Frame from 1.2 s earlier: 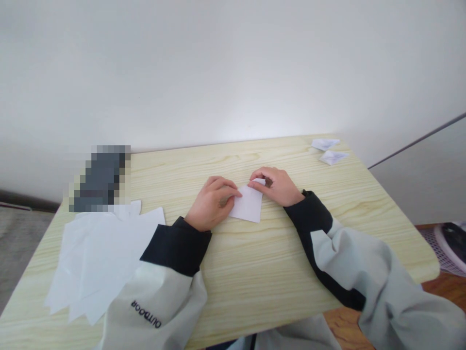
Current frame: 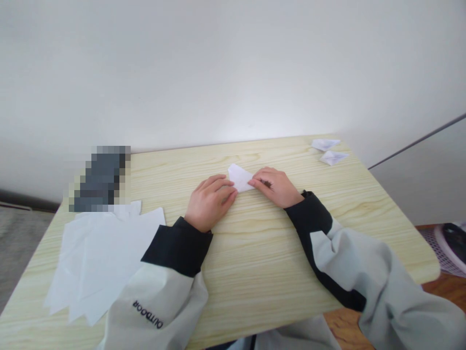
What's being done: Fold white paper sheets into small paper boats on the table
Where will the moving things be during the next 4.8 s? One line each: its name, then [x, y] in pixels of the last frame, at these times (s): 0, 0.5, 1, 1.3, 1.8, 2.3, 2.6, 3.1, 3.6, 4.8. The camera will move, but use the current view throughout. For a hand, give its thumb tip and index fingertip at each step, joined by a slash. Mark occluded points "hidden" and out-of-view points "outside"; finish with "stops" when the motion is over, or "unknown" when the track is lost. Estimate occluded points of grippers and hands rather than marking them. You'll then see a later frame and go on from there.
right hand: [248, 183]/[252, 189] [250, 209]/[245, 192] [248, 190]/[248, 194] [249, 186]/[247, 189] [247, 182]/[251, 185] [248, 179]/[253, 184] [248, 179]/[254, 184] [248, 178]/[253, 183] [247, 178]/[252, 183] [247, 182]/[250, 177]

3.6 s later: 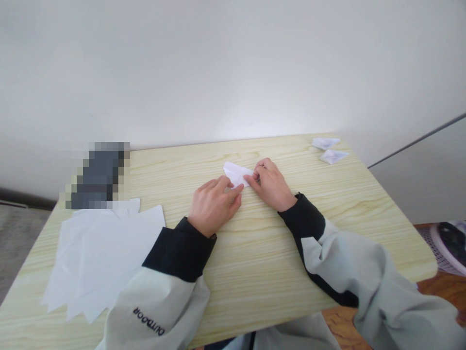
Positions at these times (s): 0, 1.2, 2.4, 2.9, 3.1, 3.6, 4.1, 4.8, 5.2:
white paper sheet folded into a partial boat: [239, 175] [239, 175] [240, 177] [241, 177] [241, 177] [242, 176] [239, 178] [239, 186] [239, 189]
left hand: [239, 194]/[242, 189] [239, 195]/[241, 190] [240, 198]/[241, 194] [240, 198]/[240, 196] [240, 198]/[241, 195] [239, 198]/[241, 195] [239, 197]/[243, 194] [232, 191]/[230, 174] [232, 189]/[232, 180]
right hand: [247, 176]/[252, 181] [246, 180]/[249, 175] [254, 182]/[248, 171] [257, 181]/[248, 168] [253, 182]/[248, 169] [248, 187]/[247, 169] [253, 178]/[247, 166] [246, 185]/[239, 174] [244, 185]/[241, 179]

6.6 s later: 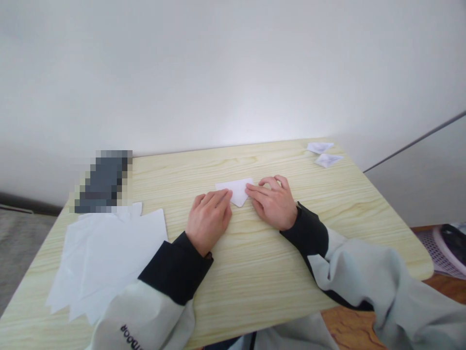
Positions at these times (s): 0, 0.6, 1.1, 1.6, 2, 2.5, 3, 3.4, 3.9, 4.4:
left hand: [228, 204]/[233, 194] [226, 205]/[231, 193] [227, 198]/[228, 194] [232, 195]/[228, 182] [233, 194]/[227, 189] [230, 191]/[232, 191] [230, 190]/[228, 191] [228, 189]/[227, 195] [226, 184]/[226, 186] [229, 189]/[226, 188]
right hand: [251, 197]/[245, 193] [256, 192]/[245, 191] [257, 188]/[250, 185] [243, 188]/[245, 183] [244, 190]/[247, 183] [245, 192]/[251, 201] [245, 190]/[247, 195] [247, 190]/[250, 198] [247, 188]/[247, 189] [247, 188]/[251, 192]

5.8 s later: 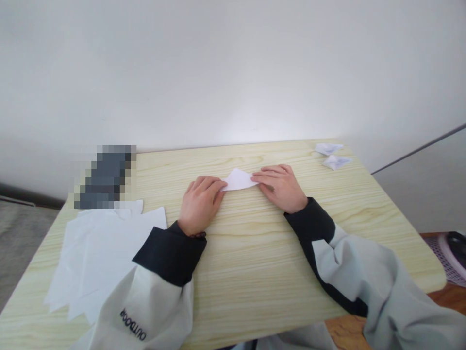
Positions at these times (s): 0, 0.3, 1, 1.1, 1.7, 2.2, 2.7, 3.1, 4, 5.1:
left hand: [224, 191]/[228, 186] [225, 190]/[227, 188] [224, 189]/[225, 189] [226, 192]/[228, 188] [228, 191]/[231, 189] [225, 188]/[226, 185] [223, 188]/[223, 186] [223, 187]/[223, 185] [224, 187]/[232, 185] [223, 192]/[237, 188]
right hand: [257, 183]/[250, 182] [255, 183]/[251, 183] [254, 184]/[251, 185] [253, 186]/[251, 188] [252, 186]/[248, 184] [252, 184]/[247, 183] [252, 184]/[247, 183] [252, 183]/[247, 182] [253, 184]/[248, 180] [255, 185]/[241, 190]

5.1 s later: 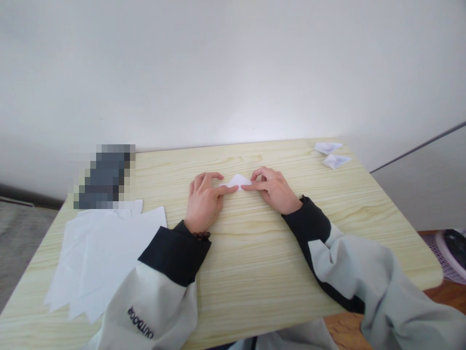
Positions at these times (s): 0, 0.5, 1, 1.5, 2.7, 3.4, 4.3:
left hand: [223, 191]/[237, 187] [225, 190]/[237, 187] [223, 190]/[236, 187] [224, 190]/[237, 187] [234, 188]/[235, 186] [235, 189]/[238, 188] [226, 186]/[229, 187]
right hand: [254, 184]/[241, 189] [254, 187]/[243, 194] [272, 179]/[264, 189] [266, 184]/[253, 191] [247, 188]/[243, 185] [245, 189]/[242, 188] [252, 185]/[250, 186]

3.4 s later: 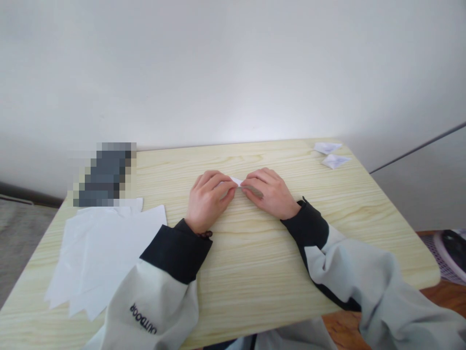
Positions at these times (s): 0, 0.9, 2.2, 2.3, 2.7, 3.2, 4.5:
left hand: [234, 188]/[237, 187] [225, 185]/[228, 186] [224, 184]/[227, 186] [223, 184]/[226, 186] [223, 185]/[227, 181] [227, 185]/[234, 183] [231, 189]/[231, 181]
right hand: [244, 189]/[241, 187] [251, 184]/[250, 185] [254, 182]/[252, 182] [254, 182]/[253, 182] [257, 180]/[255, 181] [258, 180]/[251, 179] [251, 187]/[248, 186]

